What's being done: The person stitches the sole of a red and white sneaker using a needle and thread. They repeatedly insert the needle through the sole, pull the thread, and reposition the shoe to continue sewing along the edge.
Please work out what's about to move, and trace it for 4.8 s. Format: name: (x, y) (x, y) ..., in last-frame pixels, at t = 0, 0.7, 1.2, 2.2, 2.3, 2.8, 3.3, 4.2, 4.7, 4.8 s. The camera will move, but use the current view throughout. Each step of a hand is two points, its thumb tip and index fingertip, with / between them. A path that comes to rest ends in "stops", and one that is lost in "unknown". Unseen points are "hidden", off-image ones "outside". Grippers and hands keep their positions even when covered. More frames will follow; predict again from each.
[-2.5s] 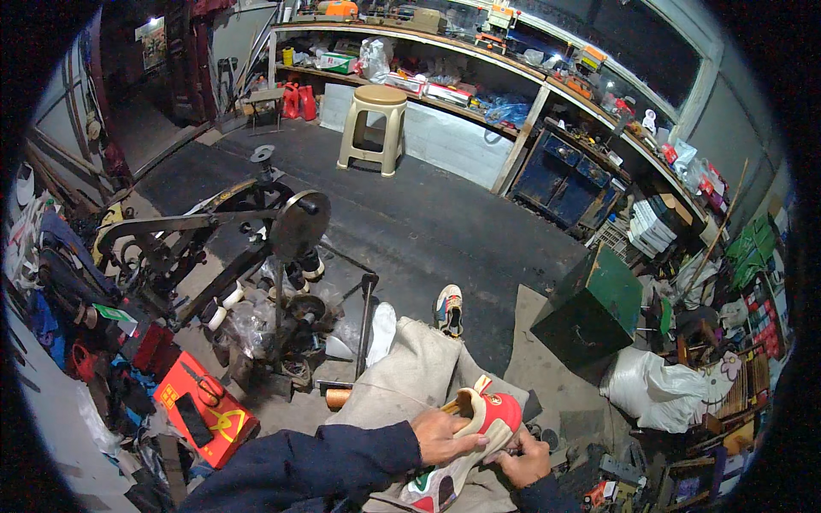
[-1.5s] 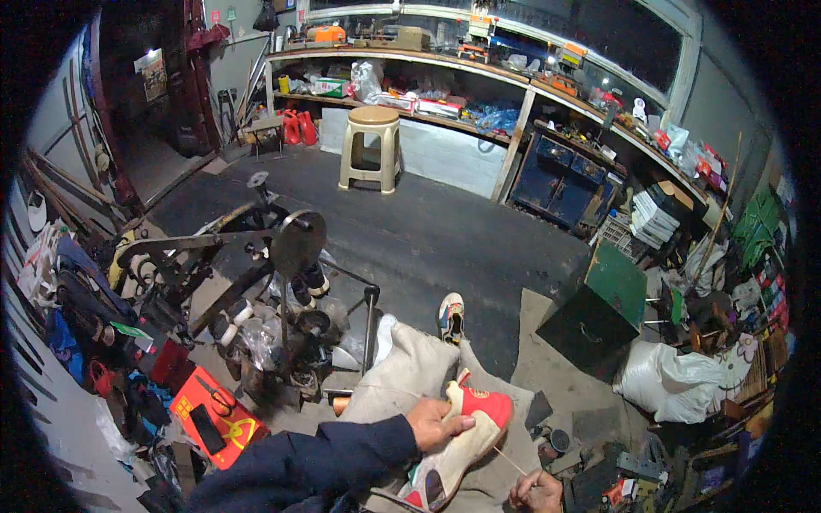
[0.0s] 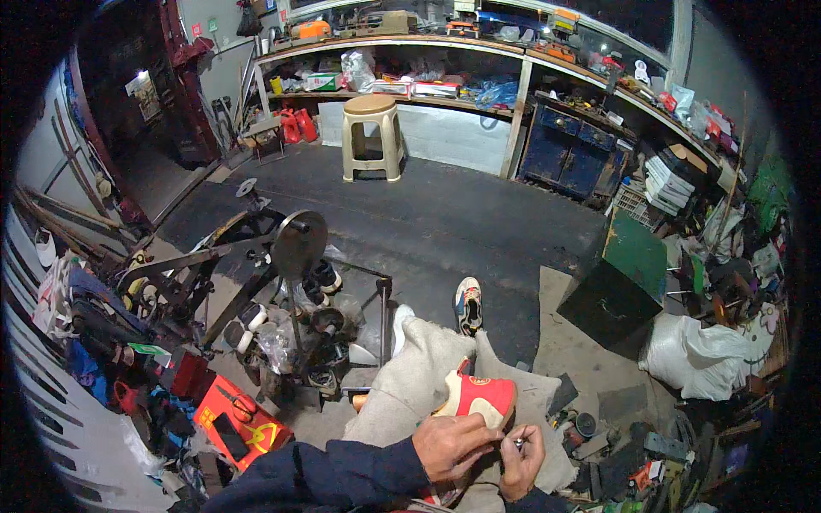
red and white sneaker: (468, 417) (470, 418) (471, 426) (452, 423) (450, 422) (453, 422) (458, 424) stops
stitching awl needle: (518, 442) (509, 453) (602, 434) (490, 440) (488, 440) (484, 440) (496, 443) (575, 433) (495, 458) (495, 457)
tan sewing thread: (504, 437) (494, 431) (502, 429) (383, 376) (367, 369) (340, 365) (430, 392) (505, 407) (504, 421) (504, 421)
left hand: (488, 450)/(496, 438) (478, 431)/(481, 426) (472, 417)/(472, 421) (345, 302)/(352, 318) (336, 298)/(339, 312) (319, 305)/(321, 318) (408, 388)/(396, 359) (472, 424)/(478, 382) stops
right hand: (502, 442)/(514, 438) (498, 456)/(499, 447) (624, 433)/(624, 413) (457, 441)/(484, 445) (456, 439)/(483, 444) (458, 436)/(481, 442) (478, 442)/(489, 445) (572, 437)/(581, 416) (491, 464)/(497, 435) (490, 464)/(495, 435)

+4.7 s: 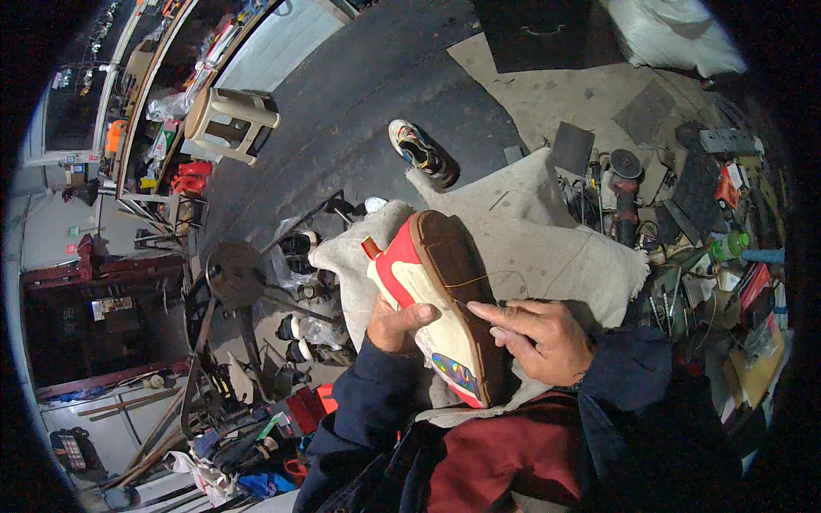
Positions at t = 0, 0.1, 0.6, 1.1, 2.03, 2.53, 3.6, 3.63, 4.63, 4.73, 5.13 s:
red and white sneaker: (437, 307) (438, 307) (435, 303) (444, 297) (450, 314) (475, 303) (474, 308) (475, 308) (460, 299) (463, 292) (476, 289)
stitching awl needle: (498, 326) (498, 325) (491, 301) (474, 296) (530, 295) (548, 289) (548, 282) (548, 283) (513, 258) (510, 247) (520, 252)
left hand: (433, 310)/(423, 250) (433, 310)/(423, 250) (451, 316)/(446, 263) (461, 316)/(453, 257) (414, 289)/(444, 287) (418, 304)/(411, 295) (431, 303)/(440, 291) (440, 306)/(442, 297) (442, 284)/(447, 265) (428, 267)/(445, 253) (442, 270)/(464, 262)
right hand: (502, 332)/(475, 302) (502, 332)/(474, 302) (510, 313)/(483, 297) (480, 305)/(472, 288) (525, 298)/(528, 282) (529, 300)/(533, 286) (526, 298)/(530, 282) (525, 298)/(530, 282) (507, 276)/(507, 263) (495, 275)/(492, 252) (501, 282)/(499, 245)

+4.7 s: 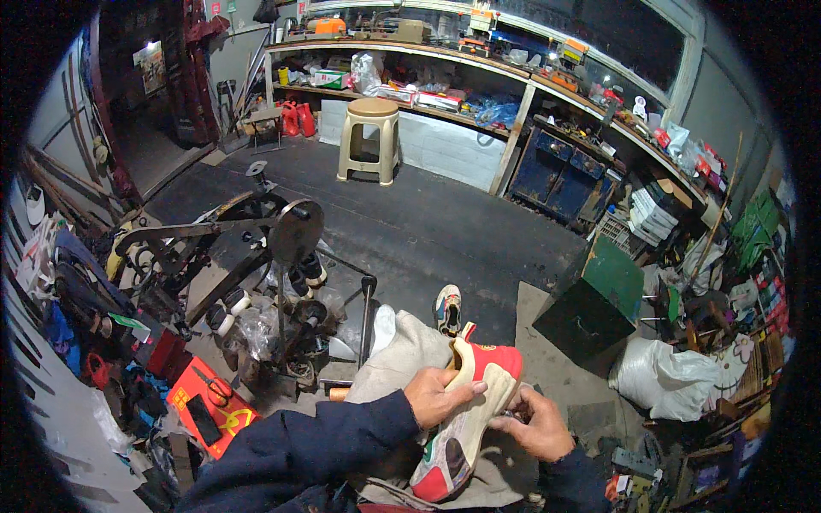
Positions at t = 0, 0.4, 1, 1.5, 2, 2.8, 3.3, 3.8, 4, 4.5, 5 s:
red and white sneaker: (468, 418) (465, 424) (459, 423) (466, 428) (446, 421) (437, 409) (457, 406) stops
stitching awl needle: (516, 414) (504, 423) (533, 438) (536, 459) (491, 426) (474, 420) (482, 435) (486, 441) (495, 432) (494, 434) (494, 442)
tan sewing thread: hidden hidden (510, 439) (515, 437) (479, 427) (471, 413) (469, 422) (469, 425) (476, 415) stops
left hand: (478, 389)/(476, 390) (474, 397)/(472, 404) (469, 395)/(465, 403) (469, 400)/(473, 399) (424, 391)/(414, 384) (387, 337)/(378, 358) (451, 421)/(465, 415) (457, 414)/(459, 409) (457, 415)/(459, 410) stops
right hand: (495, 423)/(501, 410) (480, 431)/(493, 412) (520, 435)/(530, 431) (532, 459)/(537, 463) (453, 430)/(481, 426) (438, 424)/(474, 415) (474, 435)/(481, 424) (480, 441)/(482, 432) (492, 431)/(486, 428) (486, 431)/(483, 429) (485, 440)/(485, 437)

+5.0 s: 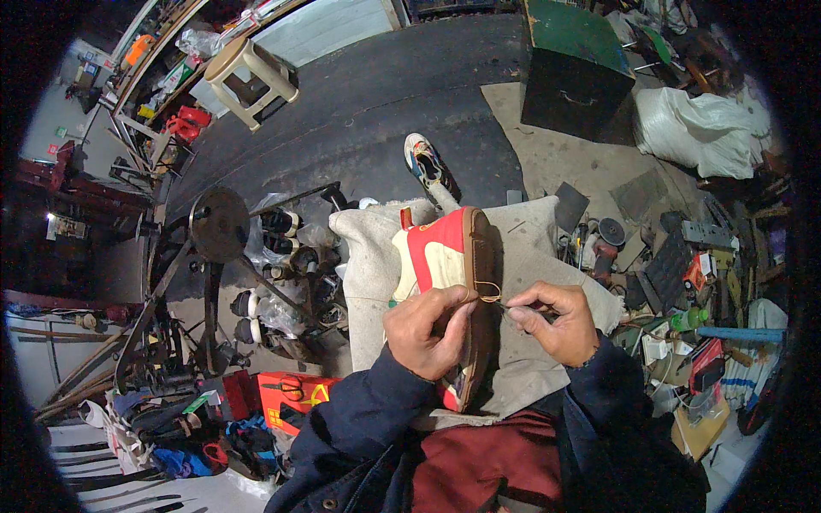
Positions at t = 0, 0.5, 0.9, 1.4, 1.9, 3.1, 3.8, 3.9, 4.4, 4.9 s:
red and white sneaker: (449, 300) (448, 301) (447, 302) (450, 298) (450, 303) (436, 305) (430, 303) (430, 303) (441, 300) (454, 301)
stitching awl needle: (526, 309) (524, 311) (655, 252) (521, 293) (518, 258) (487, 304) (474, 307) (475, 306) (479, 307) (498, 309)
tan sewing thread: (488, 294) (484, 299) (488, 283) (483, 294) (476, 292) (349, 262) (354, 273) (356, 273) hidden hidden
left hand: (466, 305)/(466, 295) (470, 306)/(468, 295) (467, 306)/(468, 294) (450, 307)/(455, 298) (424, 304)/(432, 305) (272, 218)/(284, 227) (311, 236)/(319, 242) (312, 239)/(318, 246) (304, 258)/(286, 246) (437, 322)/(432, 272)
right hand: (514, 314)/(512, 307) (513, 318)/(510, 312) (700, 218)/(680, 197) (499, 304)/(500, 299) (503, 256)/(483, 260) (451, 316)/(481, 313) (447, 313)/(472, 311) (444, 312)/(469, 308) (450, 314)/(479, 313) (468, 316)/(491, 314)

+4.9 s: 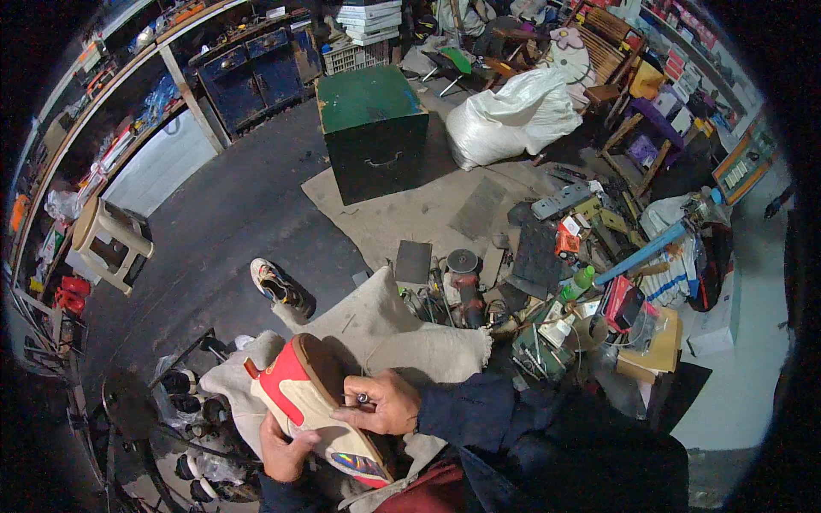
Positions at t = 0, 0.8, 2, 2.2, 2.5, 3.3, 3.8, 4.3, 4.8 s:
stitching awl needle: (361, 400) (429, 305) (374, 422) (378, 422) (363, 415) (352, 393) (347, 385) (334, 383) (384, 301)
tan sewing thread: hidden (345, 398) (324, 391) (324, 391) (324, 391) (317, 385) (312, 386) (302, 384) (331, 363)
left hand: (315, 432)/(295, 393) (336, 429)/(316, 381) (318, 429)/(303, 383) (317, 424)/(305, 381) (311, 408)/(303, 377) stops
right hand: (337, 417)/(358, 406) (427, 313)/(418, 293) (376, 424)/(349, 413) (379, 427)/(353, 414) (363, 417)/(340, 402) (339, 410)/(344, 398) (339, 399)/(343, 389) (338, 392)/(341, 383) (371, 319)/(375, 310)

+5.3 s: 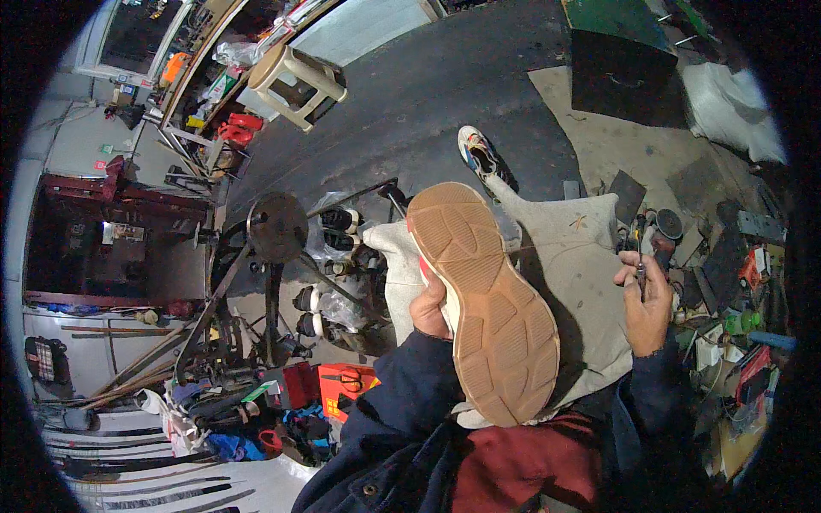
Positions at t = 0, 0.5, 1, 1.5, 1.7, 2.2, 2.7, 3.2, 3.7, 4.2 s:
red and white sneaker: (484, 301) (491, 304) (499, 305) (491, 298) (499, 301) (494, 299) (492, 296) (496, 307) (526, 283) (528, 279)
stitching awl needle: (640, 272) (633, 273) (562, 276) (661, 260) (655, 269) (552, 316) (551, 295) (557, 314) (548, 295) (550, 303)
tan sewing thread: hidden hidden hidden (543, 259) (578, 271) (533, 277) (533, 277) (533, 277) hidden hidden
left hand: (427, 276)/(456, 239) (438, 273)/(463, 240) (455, 274)/(479, 241) (483, 264)/(486, 237) (490, 272)/(496, 244) (492, 276)/(496, 243) (508, 297)/(510, 242) (515, 322)/(523, 279) (536, 315)/(544, 276) (540, 309)/(550, 275)
right hand: (629, 277)/(626, 254) (620, 275)/(618, 259) (546, 282)/(550, 264) (648, 262)/(653, 255) (648, 278)/(653, 245) (555, 325)/(535, 288) (565, 313)/(541, 287) (574, 328)/(550, 311) (545, 300)/(530, 293) (545, 296)/(550, 285)

